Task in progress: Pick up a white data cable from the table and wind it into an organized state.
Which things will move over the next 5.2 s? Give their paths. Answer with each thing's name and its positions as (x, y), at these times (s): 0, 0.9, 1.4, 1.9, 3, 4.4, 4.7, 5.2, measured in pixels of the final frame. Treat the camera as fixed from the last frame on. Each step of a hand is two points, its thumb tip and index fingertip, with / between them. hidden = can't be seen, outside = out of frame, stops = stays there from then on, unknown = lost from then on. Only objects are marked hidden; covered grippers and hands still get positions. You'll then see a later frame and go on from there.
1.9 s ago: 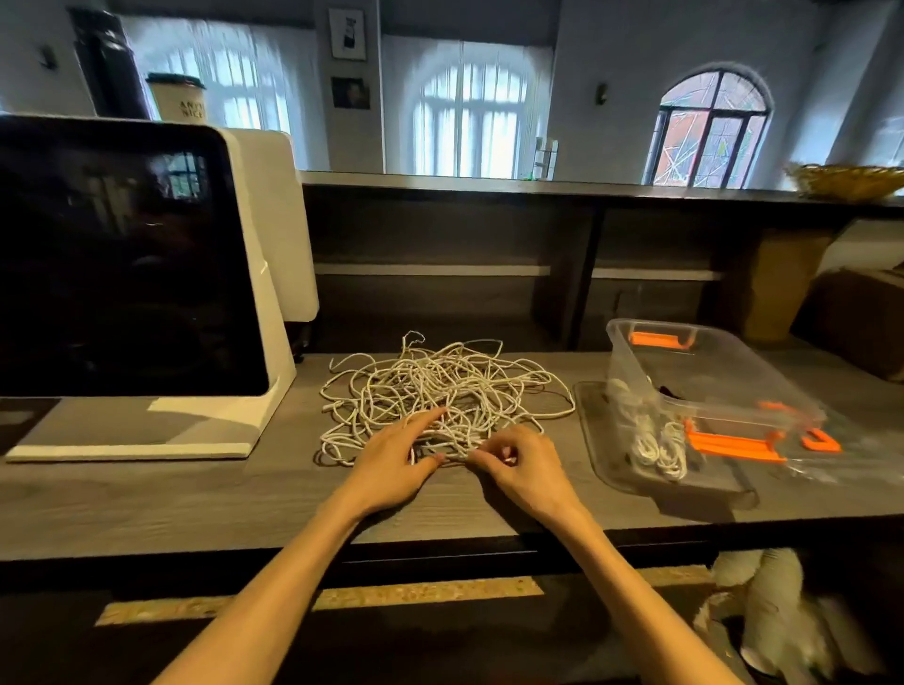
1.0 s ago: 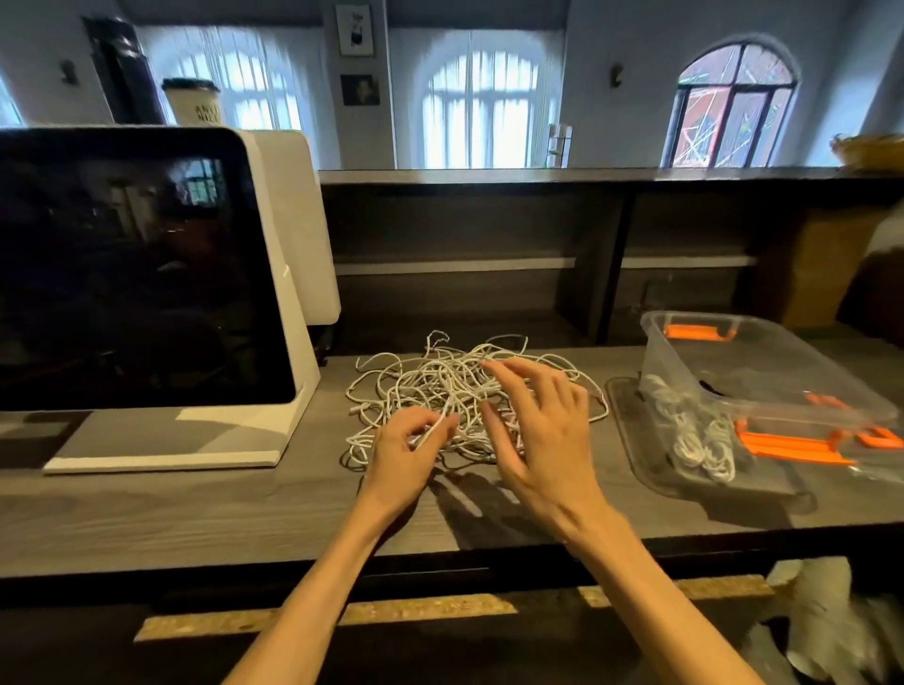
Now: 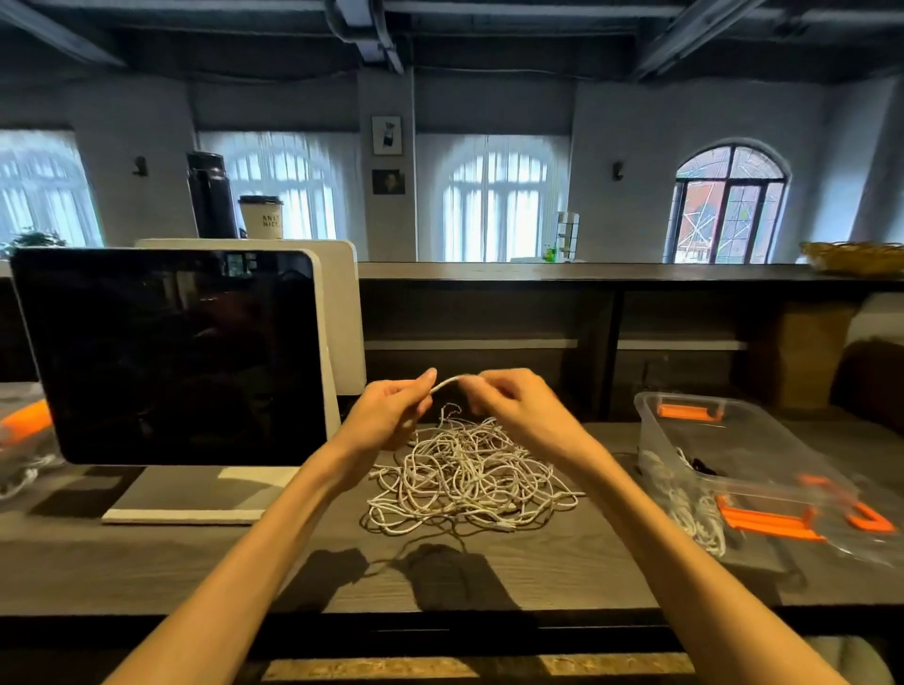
white data cable: (449, 381) (487, 407) (533, 364) (513, 370) (450, 398) (394, 476) (421, 484) (468, 479)
left hand: (438, 370)/(422, 413) (423, 381)/(407, 418) (391, 372)/(367, 412) (498, 382)/(492, 353) (432, 371)/(461, 413) (382, 392)/(401, 418) (452, 411)/(464, 464) (482, 426)/(495, 526)
right hand: (464, 373)/(473, 414) (552, 348)/(551, 374) (602, 311)/(598, 355) (525, 338)/(534, 387) (452, 408)/(458, 411) (446, 500)/(451, 508) (429, 470)/(436, 466) (464, 447)/(471, 449)

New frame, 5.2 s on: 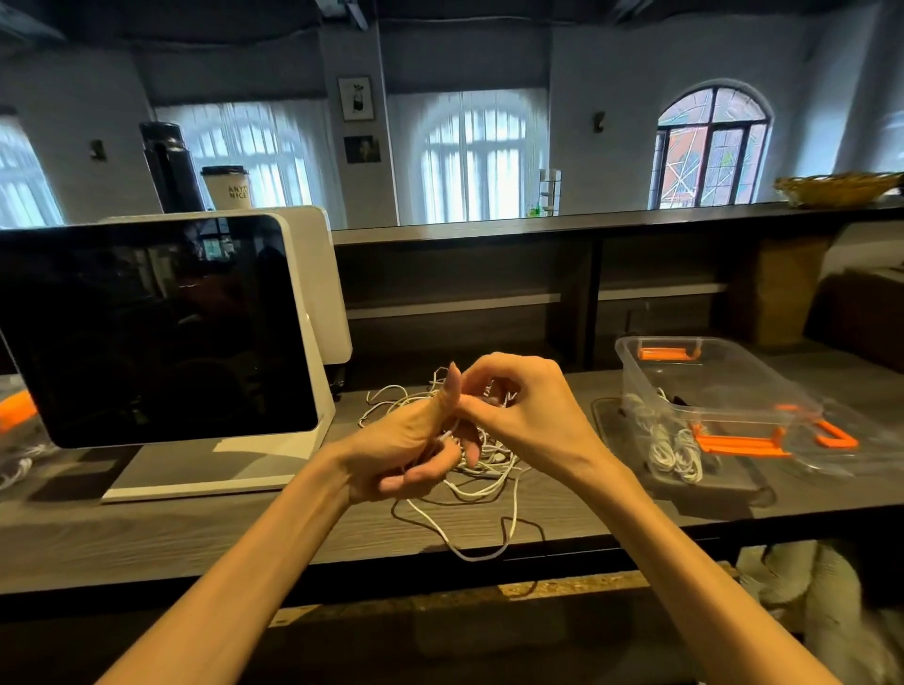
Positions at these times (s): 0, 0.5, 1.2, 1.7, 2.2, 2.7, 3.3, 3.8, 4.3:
white data cable: (452, 424) (453, 396) (413, 403) (404, 407) (468, 411) (412, 382) (382, 377) (422, 414) (428, 388)
left hand: (461, 371)/(480, 464) (459, 373)/(456, 433) (401, 341)/(428, 372) (419, 350)/(426, 398) (469, 389)/(483, 436) (415, 345)/(429, 391) (384, 326)/(406, 361) (426, 335)/(441, 433) (446, 363)/(432, 419)
right hand: (447, 395)/(454, 396) (468, 376)/(473, 396) (425, 434)/(422, 447) (428, 422)/(422, 436) (442, 392)/(455, 384) (480, 380)/(468, 408) (432, 423)/(434, 451) (421, 407)/(436, 396) (458, 370)/(450, 399)

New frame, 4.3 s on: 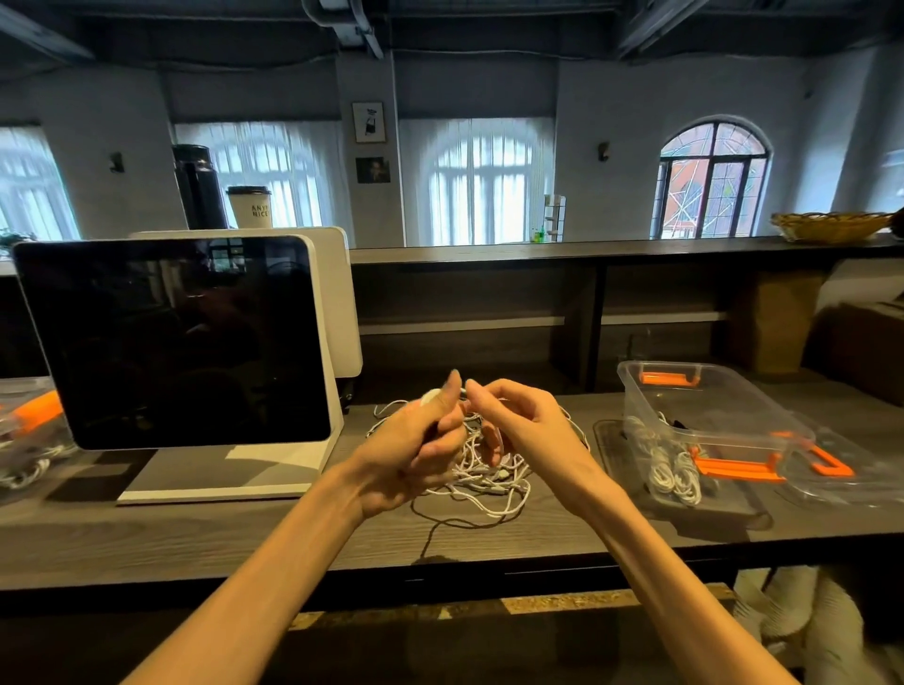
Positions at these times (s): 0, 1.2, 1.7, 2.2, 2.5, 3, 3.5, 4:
white data cable: (441, 403) (382, 399) (429, 426) (428, 398) (407, 396) (402, 392) (422, 396) (452, 435)
left hand: (458, 380)/(444, 432) (390, 353)/(407, 381) (459, 365)/(473, 442) (450, 374)/(439, 424) (408, 354)/(438, 385) (401, 341)/(422, 372) (439, 342)/(453, 385) (469, 381)/(470, 460)
right hand: (469, 387)/(461, 414) (456, 431)/(447, 455) (439, 396)/(445, 389) (460, 384)/(458, 401) (458, 408)/(459, 415) (428, 452)/(437, 463) (452, 464)/(469, 483) (442, 432)/(465, 409)

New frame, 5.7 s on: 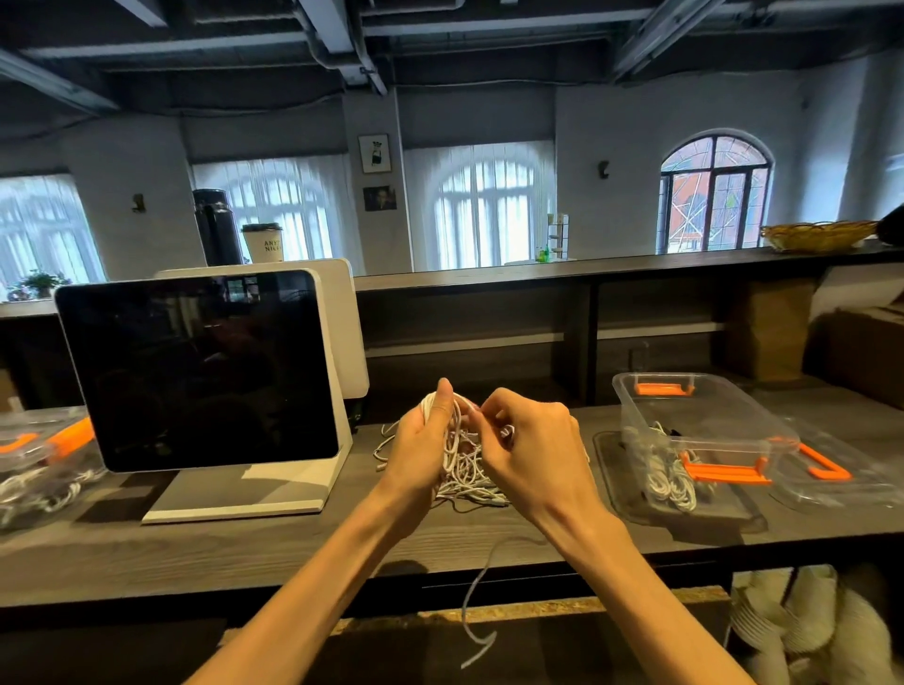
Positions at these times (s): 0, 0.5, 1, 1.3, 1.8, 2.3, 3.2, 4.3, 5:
white data cable: (449, 421) (454, 425) (441, 427) (437, 438) (402, 427) (386, 394) (433, 430) (397, 402) (440, 454)
left hand: (449, 383)/(483, 414) (451, 379)/(478, 404) (445, 375)/(464, 413) (429, 368)/(449, 402) (399, 366)/(409, 382) (399, 351)/(412, 368) (472, 407)/(483, 449) (416, 346)/(423, 389) (467, 517)/(501, 467)
right hand: (464, 413)/(471, 415) (448, 423)/(448, 437) (456, 448)/(448, 456) (436, 470)/(429, 456) (442, 453)/(438, 460) (455, 407)/(453, 409) (439, 397)/(454, 398) (414, 469)/(423, 489) (424, 430)/(430, 420)

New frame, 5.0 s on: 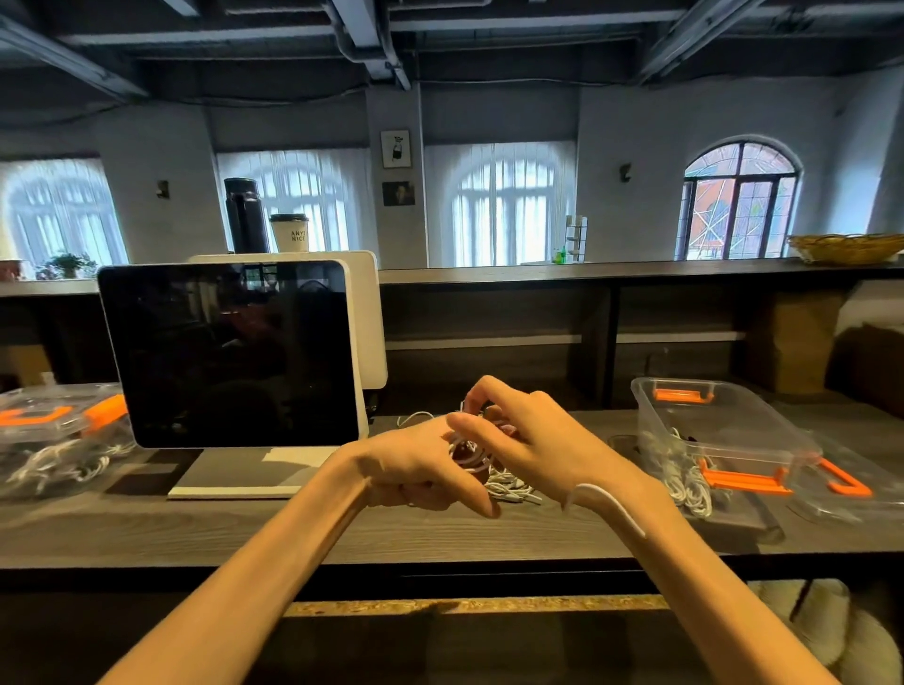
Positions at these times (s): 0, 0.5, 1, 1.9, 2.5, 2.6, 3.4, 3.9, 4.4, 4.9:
white data cable: (468, 445) (453, 403) (438, 402) (440, 392) (427, 418) (418, 415) (450, 450) (483, 430) (491, 441) (481, 439)
left hand: (492, 507)/(527, 460) (484, 392)/(479, 430) (451, 372)/(461, 400) (479, 384)/(489, 395) (432, 359)/(440, 393) (426, 358)/(428, 391) (488, 377)/(474, 461) (527, 474)/(508, 489) (511, 499)/(530, 507) (492, 495)/(500, 474)
right hand: (453, 421)/(458, 412) (488, 384)/(490, 405) (464, 444)/(455, 438) (488, 405)/(475, 399) (466, 439)/(461, 425) (460, 452)/(451, 444) (446, 428)/(441, 407) (500, 358)/(484, 377) (447, 394)/(451, 404) (452, 400)/(464, 413)

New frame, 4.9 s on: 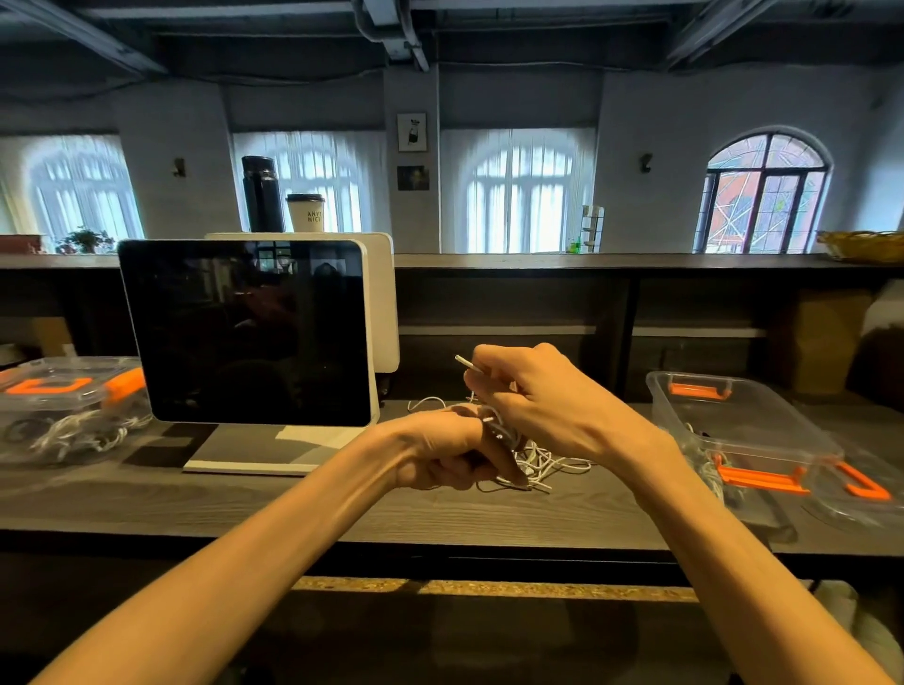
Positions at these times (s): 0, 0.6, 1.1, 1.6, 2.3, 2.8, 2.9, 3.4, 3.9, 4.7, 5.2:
white data cable: (496, 424) (486, 411) (506, 452) (460, 390) (469, 399) (471, 414) (473, 413) (484, 419) (486, 434) (510, 432) (486, 414)
left hand: (505, 480)/(513, 460) (519, 471)/(526, 451) (507, 488)/(510, 477) (515, 406)/(498, 424) (475, 412)/(469, 434) (485, 378)/(492, 429) (488, 399)/(488, 430) (508, 424)/(517, 439) (496, 468)/(510, 433) (518, 480)/(525, 446) (496, 462)/(505, 431)
right hand: (468, 384)/(481, 397) (475, 382)/(473, 370) (472, 377)/(487, 421) (491, 363)/(489, 404) (469, 417)/(465, 415) (491, 384)/(465, 372) (494, 390)/(469, 361) (504, 369)/(513, 402) (470, 388)/(479, 416) (486, 392)/(483, 419) (484, 414)/(467, 394)

